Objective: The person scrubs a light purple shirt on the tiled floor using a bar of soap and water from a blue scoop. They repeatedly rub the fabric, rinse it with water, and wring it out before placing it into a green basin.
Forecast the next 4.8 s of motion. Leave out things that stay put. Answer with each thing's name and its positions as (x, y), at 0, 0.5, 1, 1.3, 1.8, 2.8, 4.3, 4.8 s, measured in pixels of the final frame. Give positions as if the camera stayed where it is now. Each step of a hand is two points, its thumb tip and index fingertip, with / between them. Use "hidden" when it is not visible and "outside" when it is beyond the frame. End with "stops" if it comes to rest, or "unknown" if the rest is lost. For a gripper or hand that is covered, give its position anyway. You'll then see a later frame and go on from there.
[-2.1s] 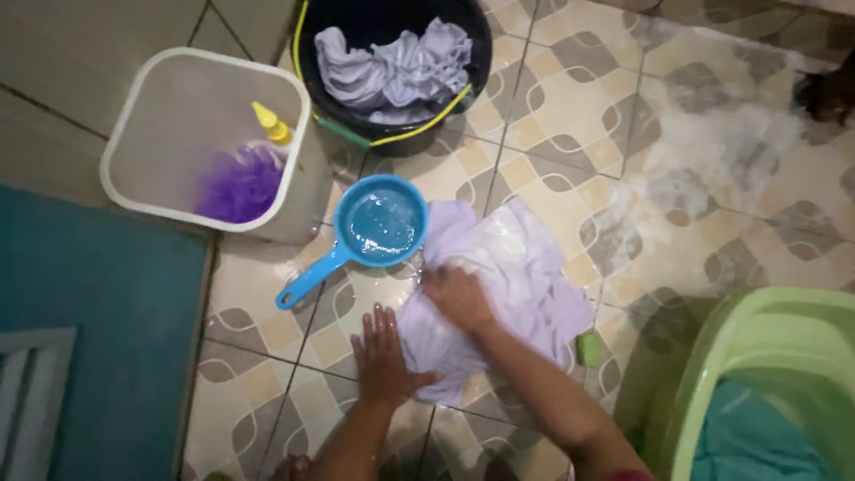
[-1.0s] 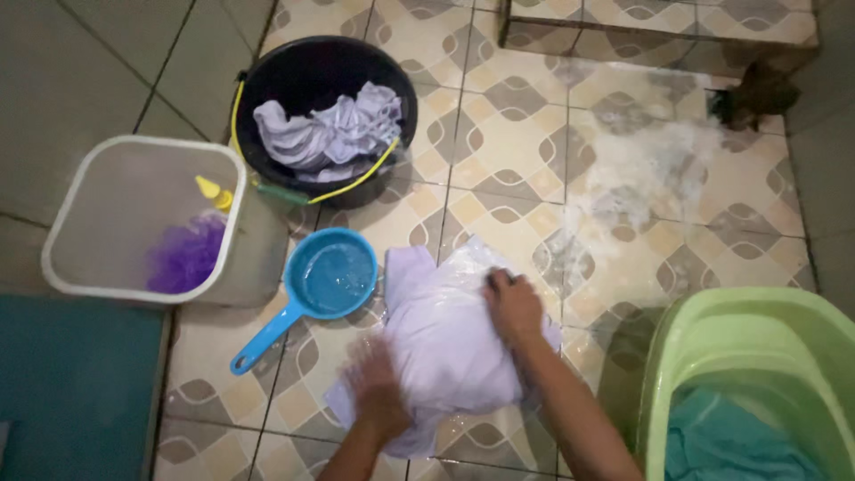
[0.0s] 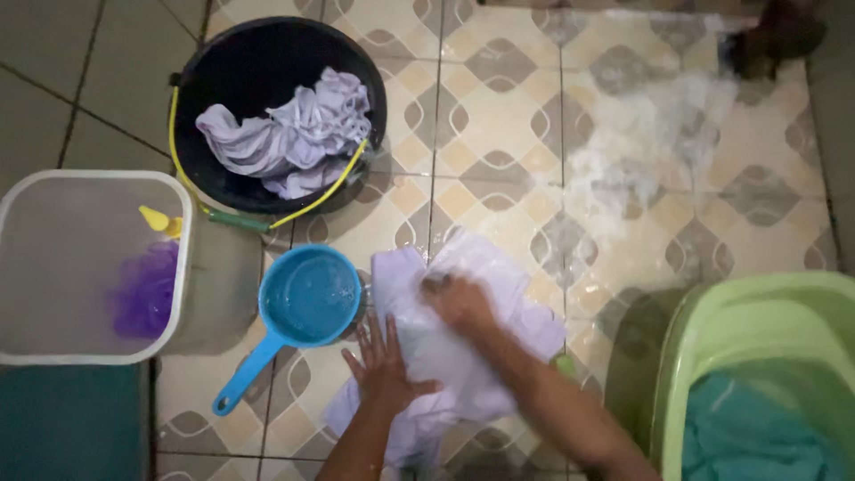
light purple shirt: (448, 347) (442, 340) (440, 344) (442, 336) (440, 339) (459, 328) (446, 333) (449, 326)
black scrub brush: (436, 285) (485, 227) (465, 233) (485, 221) (501, 211) (413, 301) (439, 314) (407, 310)
right hand: (428, 299)/(431, 290) (462, 245)/(465, 237) (451, 238)/(464, 252) (471, 232)/(472, 221) (477, 219)/(481, 219) (409, 304)/(404, 292) (444, 325)/(432, 308) (427, 288)/(416, 279)

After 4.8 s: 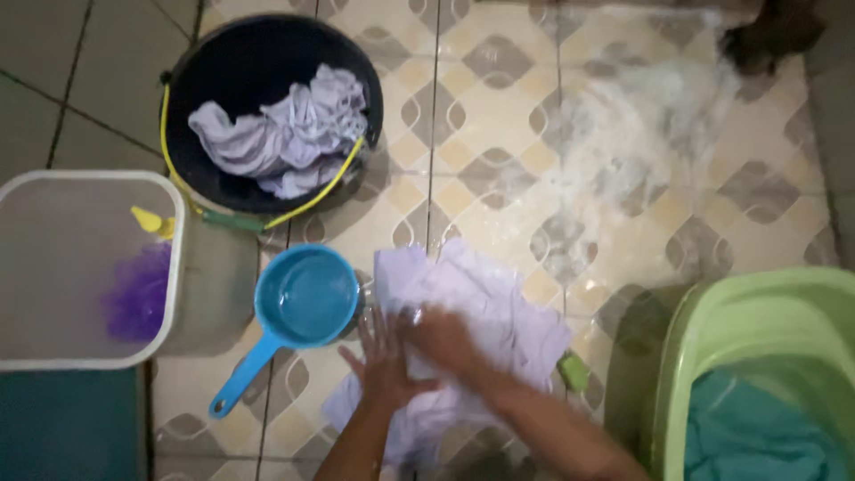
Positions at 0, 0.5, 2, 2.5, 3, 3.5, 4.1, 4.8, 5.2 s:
light purple shirt: (454, 334) (450, 353) (455, 351) (462, 363) (462, 349) (456, 351) (466, 338) (451, 352) (447, 358)
black scrub brush: (412, 318) (484, 245) (459, 258) (486, 252) (447, 318) (506, 253) (399, 359) (458, 260) (445, 283)
left hand: (442, 392)/(394, 313) (444, 400)/(389, 320) (438, 371)/(392, 320) (388, 377)/(397, 356) (414, 416)/(422, 385) (409, 421)/(421, 392) (421, 414)/(427, 385) (414, 423)/(426, 390) (411, 425)/(425, 393)
right hand: (432, 295)/(421, 287) (463, 275)/(472, 265) (471, 259)/(460, 246) (483, 257)/(483, 225) (436, 326)/(443, 319) (498, 265)/(498, 263) (415, 322)/(422, 310) (450, 269)/(454, 264) (452, 275)/(457, 269)

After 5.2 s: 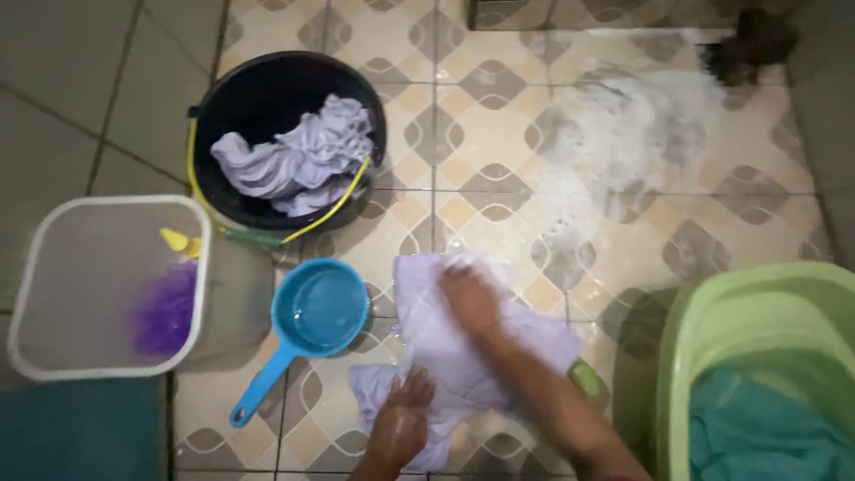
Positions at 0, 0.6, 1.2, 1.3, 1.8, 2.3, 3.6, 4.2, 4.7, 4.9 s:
light purple shirt: (454, 347) (500, 336) (544, 338) (538, 316) (520, 326) (515, 324) (495, 337) stops
black scrub brush: (453, 274) (498, 429) (590, 467) stops
left hand: (419, 411)/(433, 381) (433, 311)/(431, 317) (586, 256)/(566, 229) (496, 240)/(470, 201) (480, 344)/(476, 336) (470, 336)/(456, 297) (426, 318)/(469, 328) (448, 353)/(458, 339) (448, 348)/(460, 342) (429, 329)/(451, 325)
right hand: (459, 267)/(464, 262) (479, 442)/(475, 405) (564, 328)/(555, 320) (642, 303)/(631, 299) (461, 400)/(480, 371) (518, 317)/(522, 320) (484, 356)/(475, 356) (539, 341)/(527, 347) (513, 342)/(514, 362) (498, 357)/(500, 357)

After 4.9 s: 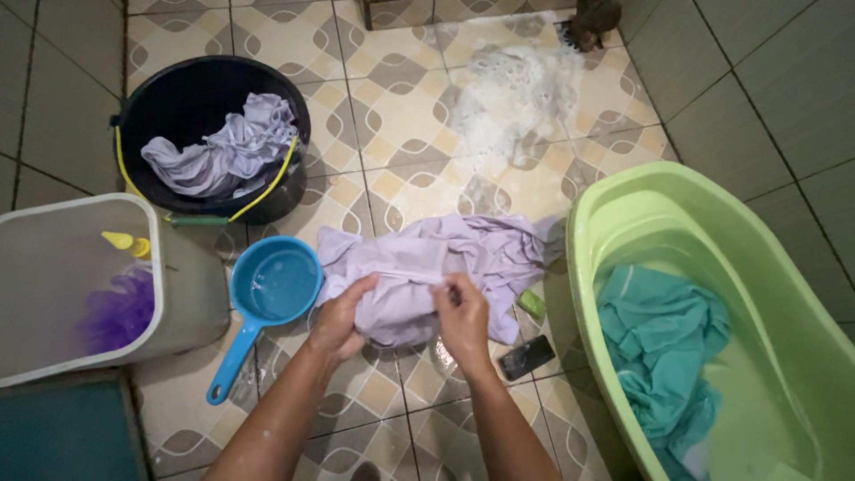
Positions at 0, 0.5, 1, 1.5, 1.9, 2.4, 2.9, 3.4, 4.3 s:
light purple shirt: (427, 271) (425, 270) (427, 270) (424, 270) (420, 272) (445, 286) (417, 266) (418, 280) (420, 288)
left hand: (371, 281)/(392, 278) (371, 278)/(394, 276) (372, 279)/(409, 280) (331, 273)/(357, 264) (327, 292)/(350, 282) (393, 370)/(394, 345) (414, 323)/(414, 292) (387, 378)/(405, 338) (390, 392)/(405, 349)
right hand: (434, 288)/(436, 288) (433, 279)/(430, 285) (423, 288)/(418, 304) (540, 208)/(537, 208) (540, 213)/(538, 202) (539, 118)/(541, 84) (436, 355)/(436, 319) (373, 272)/(366, 253) (370, 288)/(369, 260)

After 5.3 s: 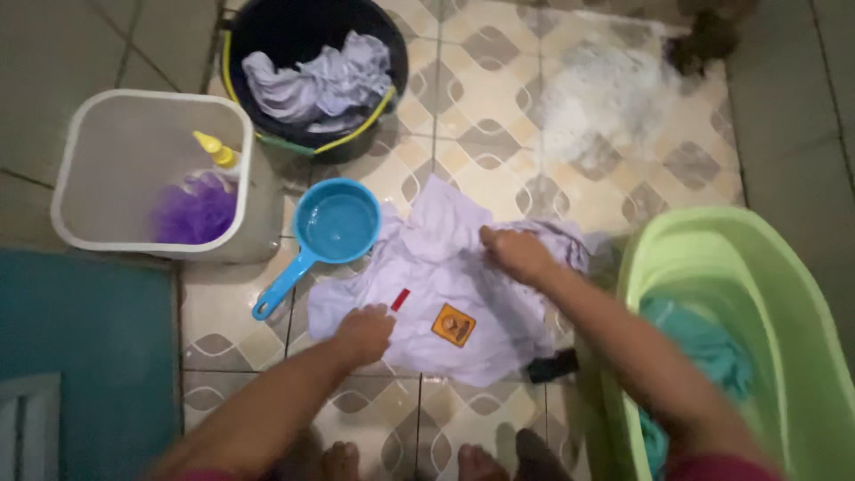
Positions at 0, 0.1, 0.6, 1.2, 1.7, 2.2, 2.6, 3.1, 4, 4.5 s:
light purple shirt: (452, 287) (446, 281) (450, 265) (441, 276) (442, 270) (442, 272) (448, 277) (452, 260) (450, 274) (466, 256)
green soap bar: (494, 249) hidden hidden hidden hidden hidden hidden hidden hidden (349, 276)
left hand: (387, 352)/(393, 330) (399, 330)/(404, 297) (411, 345)/(352, 282) (410, 351)/(344, 294) (412, 352)/(348, 291) (409, 357)/(360, 293) (407, 356)/(359, 292) (403, 356)/(360, 285) (405, 362)/(364, 288) (400, 351)/(368, 313)
right hand: (488, 257)/(491, 244) (453, 257)/(449, 243) (406, 297)/(400, 293) (418, 220)/(422, 218) (424, 214)/(428, 210) (446, 185)/(450, 179) (487, 210)/(495, 211) (424, 233)/(423, 225) (451, 224)/(455, 221) (353, 291)/(358, 274)

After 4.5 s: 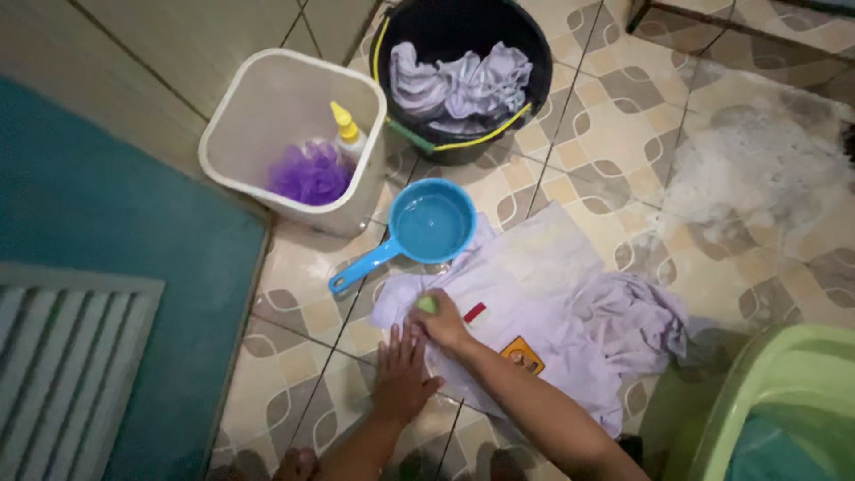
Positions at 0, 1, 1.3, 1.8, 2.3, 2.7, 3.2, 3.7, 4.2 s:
light purple shirt: (534, 310) (527, 330) (527, 330) (527, 330) (531, 323) (567, 299) (550, 298) (534, 320) (544, 328)
black scrub brush: (631, 449) (631, 449) (631, 449) (570, 394) (514, 342) (513, 300) (541, 321) (562, 274) (475, 326)
left hand: (442, 384)/(421, 336) (437, 249)/(438, 253) (486, 283)/(480, 288) (466, 394)/(442, 332) (457, 388)/(399, 327) (448, 413)/(404, 337) (495, 360)/(468, 300) (480, 399)/(417, 332) (478, 395)/(418, 326)
right hand: (413, 310)/(421, 294) (497, 301)/(480, 302) (516, 312)/(513, 314) (583, 436)/(590, 419) (489, 346)/(498, 321) (491, 312)/(497, 294) (525, 336)/(538, 312) (527, 305)/(528, 290) (487, 301)/(489, 294)

